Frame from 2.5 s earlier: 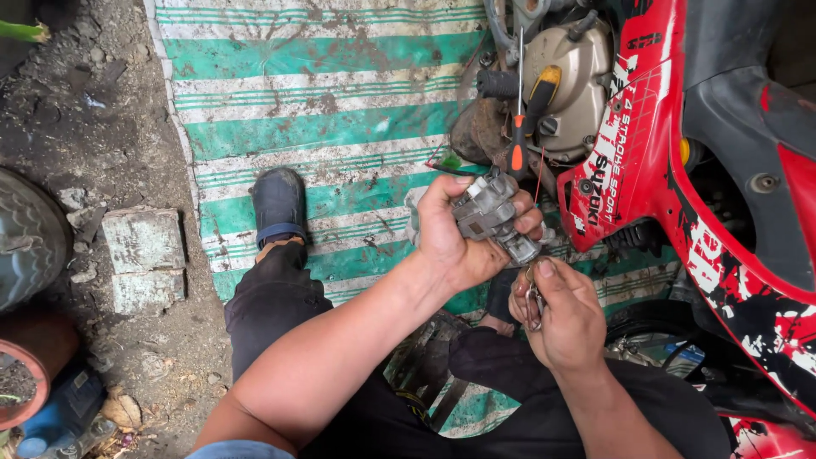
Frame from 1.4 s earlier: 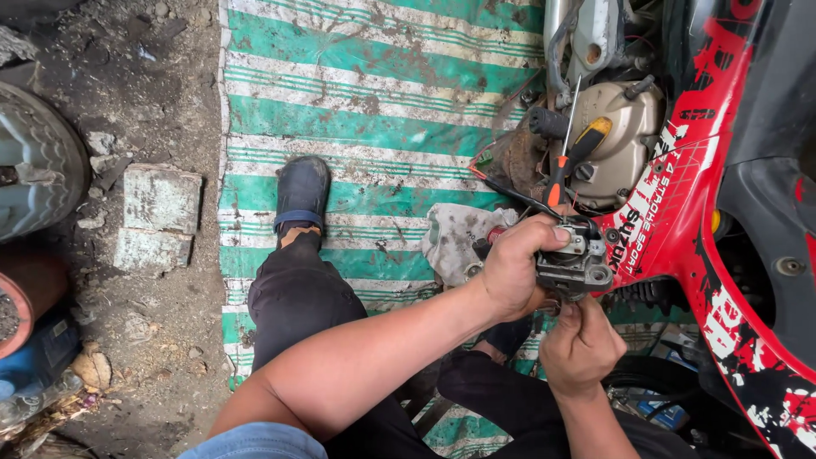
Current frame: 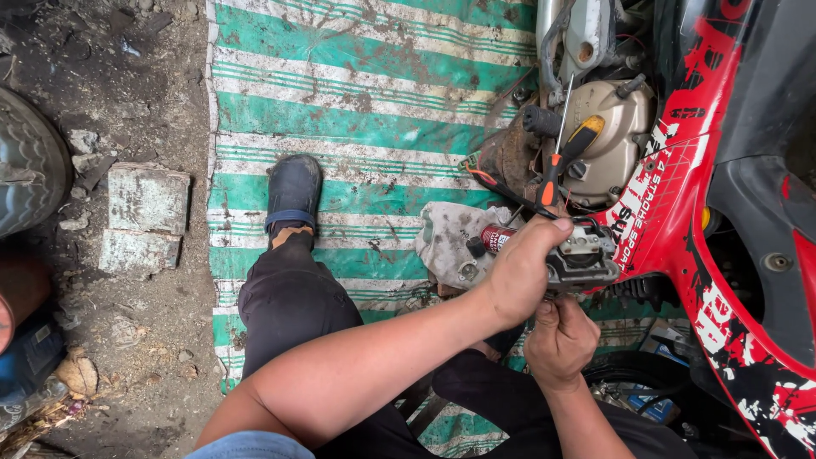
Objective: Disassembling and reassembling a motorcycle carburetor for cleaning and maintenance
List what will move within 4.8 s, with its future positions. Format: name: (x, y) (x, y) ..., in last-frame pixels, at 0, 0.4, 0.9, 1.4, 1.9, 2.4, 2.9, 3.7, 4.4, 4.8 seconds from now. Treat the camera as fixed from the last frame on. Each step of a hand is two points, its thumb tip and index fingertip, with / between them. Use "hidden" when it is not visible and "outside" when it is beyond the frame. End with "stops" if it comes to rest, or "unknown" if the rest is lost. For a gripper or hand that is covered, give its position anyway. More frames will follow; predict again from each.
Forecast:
grey metal ignition switch assembly with wires: (578, 260) (602, 277) (612, 308) (596, 307) (592, 301) (583, 288) (570, 278) (558, 267) (546, 277) (549, 277)
left hand: (553, 224)/(573, 237) (580, 263)/(593, 254) (611, 350)/(621, 268) (619, 351)/(619, 267) (604, 341)/(615, 266) (580, 319)/(599, 256) (540, 273)/(577, 246) (556, 241)/(571, 228) (539, 247)/(559, 240) (541, 252)/(558, 245)
right hand: (544, 300)/(542, 305) (538, 315)/(540, 324) (552, 323)/(553, 325) (550, 330)/(549, 321) (584, 324)/(557, 324) (572, 320)/(556, 322) (539, 313)/(547, 295) (526, 309)/(551, 296) (542, 307)/(533, 298) (536, 310)/(529, 305)

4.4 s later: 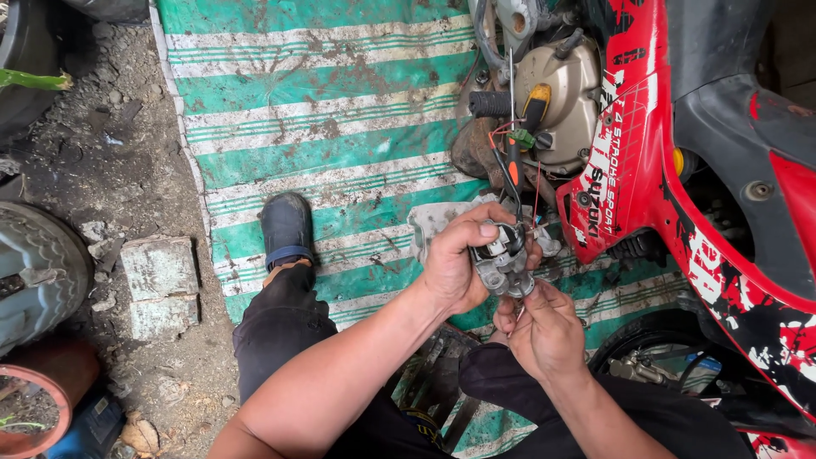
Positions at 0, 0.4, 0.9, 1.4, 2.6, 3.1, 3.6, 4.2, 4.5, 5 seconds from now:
grey metal ignition switch assembly with wires: (502, 261) (507, 261) (490, 251) (473, 244) (467, 242) (460, 235) (463, 236) (480, 243) (511, 268) (503, 253)
keys on a ring: (518, 314) (522, 312) (512, 304) (504, 306) (503, 290) (499, 282) (501, 279) hidden hidden hidden
left hand: (487, 234)/(508, 222) (491, 238)/(510, 226) (472, 218)/(496, 210) (445, 202)/(471, 206) (437, 203)/(470, 211) (434, 195)/(468, 201) (434, 196)/(468, 202) (462, 205)/(489, 207) (513, 248)/(535, 241) (496, 209)/(520, 231)
right hand: (529, 289)/(518, 282) (527, 292)/(517, 289) (527, 291)/(507, 287) (516, 281)/(504, 293) (515, 281)/(490, 310) (511, 267)/(493, 299) (511, 270)/(491, 300) (503, 277)/(489, 295) (493, 279)/(500, 303) (483, 284)/(477, 301)

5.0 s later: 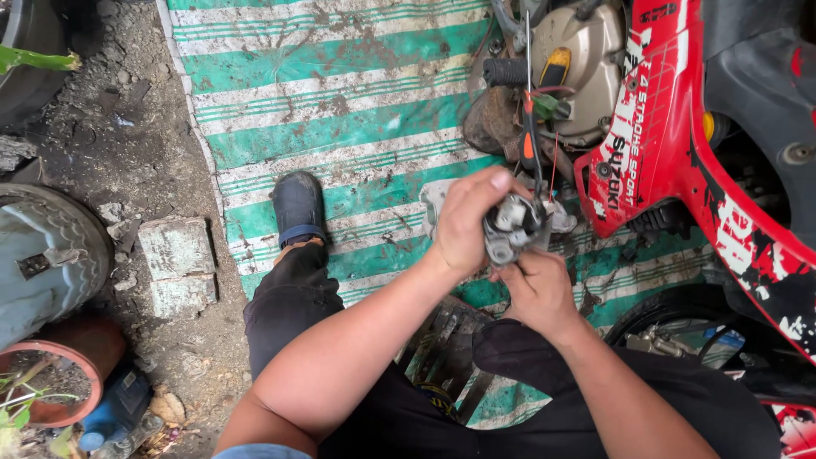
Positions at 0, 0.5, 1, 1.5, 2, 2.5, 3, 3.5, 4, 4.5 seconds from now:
grey metal ignition switch assembly with wires: (514, 226) (458, 178) (477, 183) (506, 226) (509, 239) (495, 243) (508, 244) (508, 248) (478, 219) (486, 222)
keys on a ring: hidden (481, 282) (498, 274) hidden hidden hidden hidden hidden hidden hidden
left hand: (505, 178)/(532, 202) (440, 119)/(458, 151) (472, 133)/(479, 151) (507, 175)/(521, 201) (500, 221)/(528, 211) (489, 222)/(518, 190) (516, 239)/(527, 194) (511, 247)/(525, 197) (460, 188)/(480, 159) (477, 189)/(488, 172)
right hand: (496, 262)/(489, 279) (478, 291)/(476, 292) (504, 258)/(505, 257) (496, 244)/(499, 241) (487, 274)/(490, 274) (556, 306)/(542, 281) (530, 268)/(526, 230) (574, 225)/(535, 228) (521, 282)/(515, 263) (477, 295)/(480, 288)

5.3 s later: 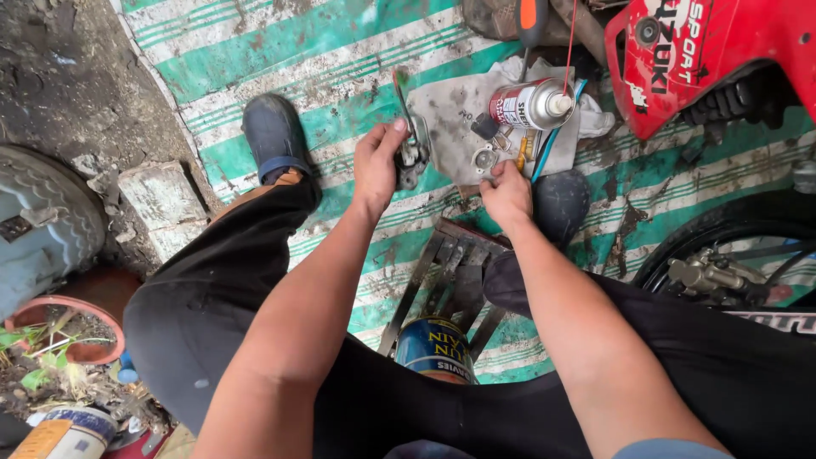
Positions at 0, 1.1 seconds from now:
grey metal ignition switch assembly with wires: (412, 147) (460, 111)
left hand: (404, 119)/(411, 131) (464, 117)/(457, 97)
right hand: (483, 180)/(494, 174) (463, 177)/(498, 164)

